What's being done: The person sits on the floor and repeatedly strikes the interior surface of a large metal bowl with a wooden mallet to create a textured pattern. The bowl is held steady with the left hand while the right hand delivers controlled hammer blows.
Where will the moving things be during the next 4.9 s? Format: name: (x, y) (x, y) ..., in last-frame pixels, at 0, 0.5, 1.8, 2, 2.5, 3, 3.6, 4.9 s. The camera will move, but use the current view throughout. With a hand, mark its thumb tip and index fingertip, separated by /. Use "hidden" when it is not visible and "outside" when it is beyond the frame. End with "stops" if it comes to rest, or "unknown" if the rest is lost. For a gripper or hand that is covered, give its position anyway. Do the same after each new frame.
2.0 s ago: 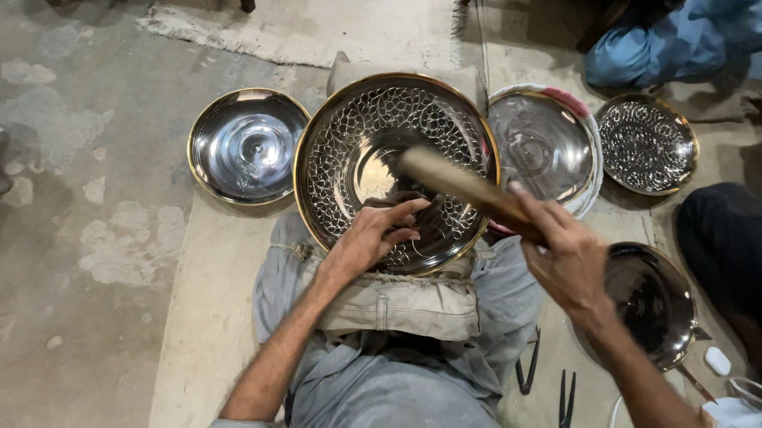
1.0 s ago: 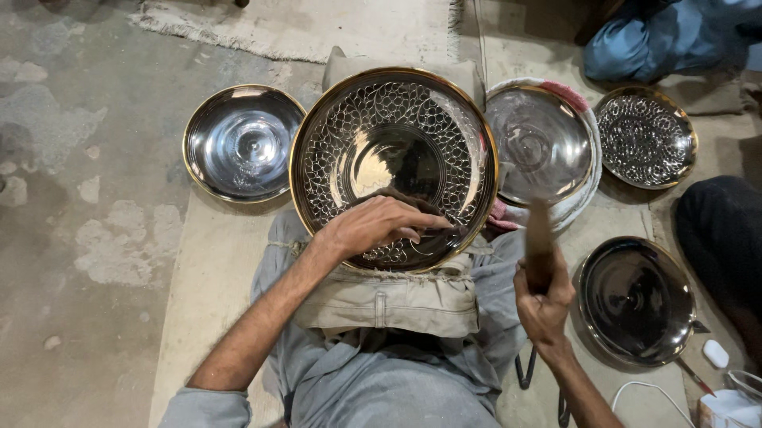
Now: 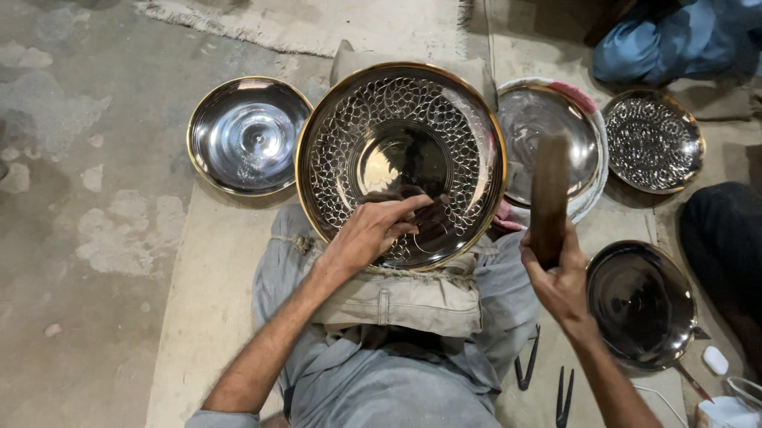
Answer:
wooden stick mallet: (549, 202) (516, 195) (468, 188) (496, 180) (494, 155) (497, 154) (490, 169) (507, 217)
small dark metal punch: (429, 209) (434, 213) (419, 206) (417, 204) (411, 203) (415, 208) (400, 195) (436, 219)
left hand: (411, 231)/(429, 195) (420, 232)/(440, 199) (414, 226)/(423, 191) (414, 227)/(420, 191) (410, 226)/(416, 190) (409, 234)/(412, 197) (408, 215)/(398, 178) (420, 230)/(447, 205)
right hand: (529, 246)/(550, 201) (526, 250)/(543, 205) (523, 225)/(517, 183) (524, 225)/(515, 181) (527, 222)/(517, 176) (519, 229)/(512, 176) (538, 221)/(539, 176) (517, 255)/(535, 216)

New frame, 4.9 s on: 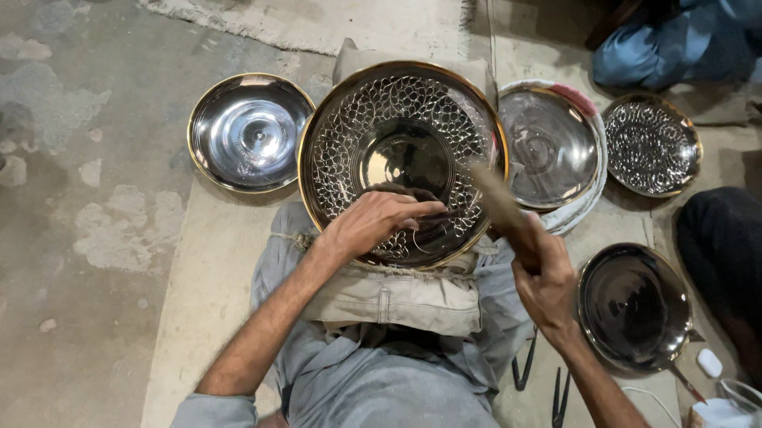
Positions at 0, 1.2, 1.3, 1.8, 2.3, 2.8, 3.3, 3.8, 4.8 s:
wooden stick mallet: (506, 218) (457, 164) (469, 128) (451, 161) (402, 140) (405, 135) (452, 131) (489, 147) (488, 194)
small dark metal punch: (436, 219) (388, 195) (393, 194) (379, 197) (378, 197) (380, 194) (402, 193) (415, 199) (430, 201)
left hand: (419, 229)/(446, 205) (396, 213)/(393, 180) (399, 213)/(395, 181) (397, 212)/(376, 183) (393, 211)/(370, 183) (398, 210)/(375, 177) (405, 213)/(400, 179) (408, 223)/(413, 186) (420, 218)/(436, 185)
right hand: (515, 256)/(534, 217) (515, 189)/(489, 152) (512, 192)/(501, 141) (512, 187)/(485, 141) (491, 164)/(445, 122) (484, 163)/(445, 118) (501, 188)/(493, 139) (511, 205)/(512, 161) (524, 250)/(530, 205)

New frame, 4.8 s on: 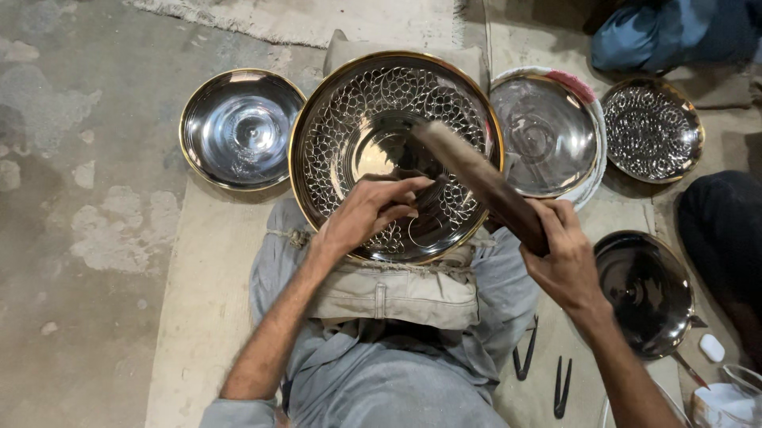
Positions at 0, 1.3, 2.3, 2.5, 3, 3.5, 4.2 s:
wooden stick mallet: (486, 185) (474, 176) (407, 150) (389, 123) (410, 125) (479, 119) (525, 207)
small dark metal punch: (427, 194) (417, 195) (383, 190) (385, 190) (395, 186) (417, 191) (435, 206)
left hand: (418, 211)/(433, 178) (409, 214)/(416, 178) (398, 203)/(377, 179) (400, 203)/(376, 173) (407, 203)/(392, 170) (414, 211)/(418, 175) (416, 226)/(444, 192)
right hand: (524, 241)/(529, 195) (519, 230)/(524, 192) (490, 181)/(446, 134) (490, 160)/(445, 117) (504, 172)/(479, 142) (510, 192)/(515, 151) (519, 235)/(533, 212)

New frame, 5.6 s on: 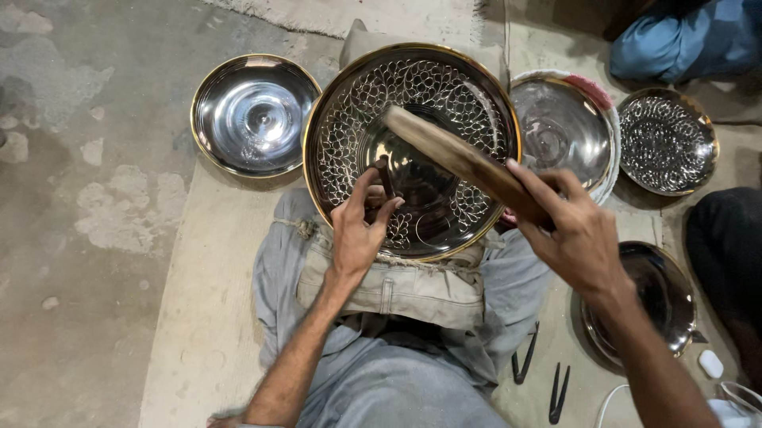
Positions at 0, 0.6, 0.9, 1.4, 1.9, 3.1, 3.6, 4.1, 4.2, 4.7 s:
wooden stick mallet: (474, 168) (454, 146) (479, 161) (509, 162) (498, 182) (579, 204) (549, 195) (532, 155) (502, 180) (505, 172)
small dark metal punch: (387, 181) (391, 182) (403, 180) (422, 189) (425, 193) (400, 185) (433, 180) (441, 188) stops
left hand: (400, 199)/(385, 165) (402, 200)/(386, 164) (407, 200)/(401, 163) (412, 207)/(427, 169) (408, 210)/(433, 176) (407, 208)/(396, 168) (432, 199)/(441, 159) (436, 205)/(448, 170) stops
right hand: (519, 219)/(514, 166) (512, 170)/(481, 126) (535, 179)/(513, 133) (536, 215)/(542, 159) (536, 210)/(542, 168) (468, 265)/(482, 257) (520, 254)/(532, 246) (532, 225)/(548, 197) (546, 220)/(560, 192) (546, 222)/(555, 200)

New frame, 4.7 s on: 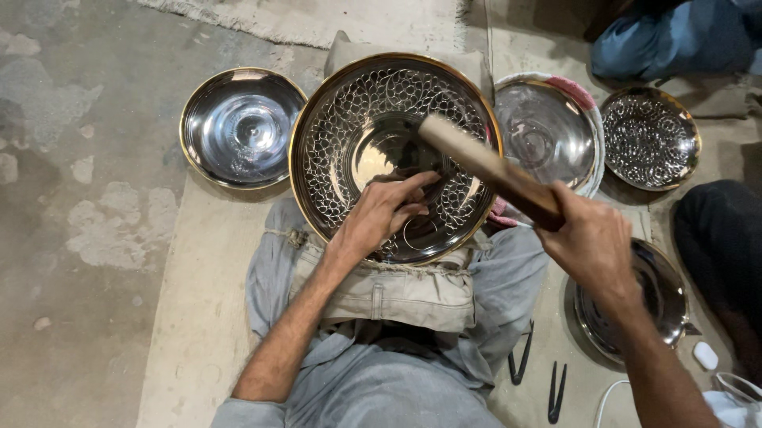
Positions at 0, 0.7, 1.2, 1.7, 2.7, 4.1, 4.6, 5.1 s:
wooden stick mallet: (494, 174) (487, 185) (501, 193) (515, 203) (519, 171) (557, 175) (574, 178) (506, 206)
small dark metal punch: (433, 190) (432, 195) (430, 195) (434, 195) (420, 190) (428, 195) (439, 198) (443, 204)
left hand: (426, 212)/(436, 174) (425, 213)/(436, 176) (422, 216)/(435, 180) (422, 215)/(440, 180) (415, 211)/(425, 178) (422, 216)/(433, 180) (420, 218)/(441, 184) (422, 222)/(447, 189)
right hand: (537, 221)/(544, 199) (529, 229)/(538, 207) (528, 239)/(537, 214) (517, 247)/(537, 223) (535, 219)/(545, 182) (538, 227)/(549, 201) (534, 227)/(545, 200) (539, 241)/(543, 216)

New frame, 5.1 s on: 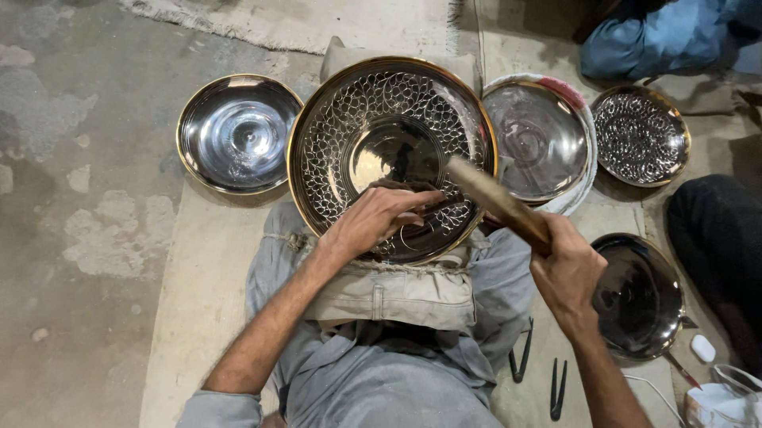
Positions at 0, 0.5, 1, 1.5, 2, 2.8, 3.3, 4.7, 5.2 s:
wooden stick mallet: (502, 206) (500, 229) (498, 252) (531, 245) (546, 193) (457, 138) (455, 135) (488, 206) (488, 219)
small dark metal punch: (441, 204) (443, 216) (449, 237) (438, 220) (427, 203) (395, 190) (393, 191) (428, 204) (432, 211)
left hand: (420, 223)/(443, 190) (420, 226)/(452, 208) (412, 220)/(452, 225) (417, 228)/(448, 208) (406, 220)/(429, 188) (396, 211)/(393, 180) (400, 213)/(389, 180) (418, 224)/(434, 188) (417, 227)/(442, 198)
right hand: (536, 239)/(539, 214) (522, 257)/(530, 238) (511, 260)/(523, 249) (511, 251)/(522, 239) (521, 228)/(527, 211) (512, 178)/(493, 130) (500, 184)/(485, 130) (528, 237)/(532, 208) (521, 250)/(528, 224)

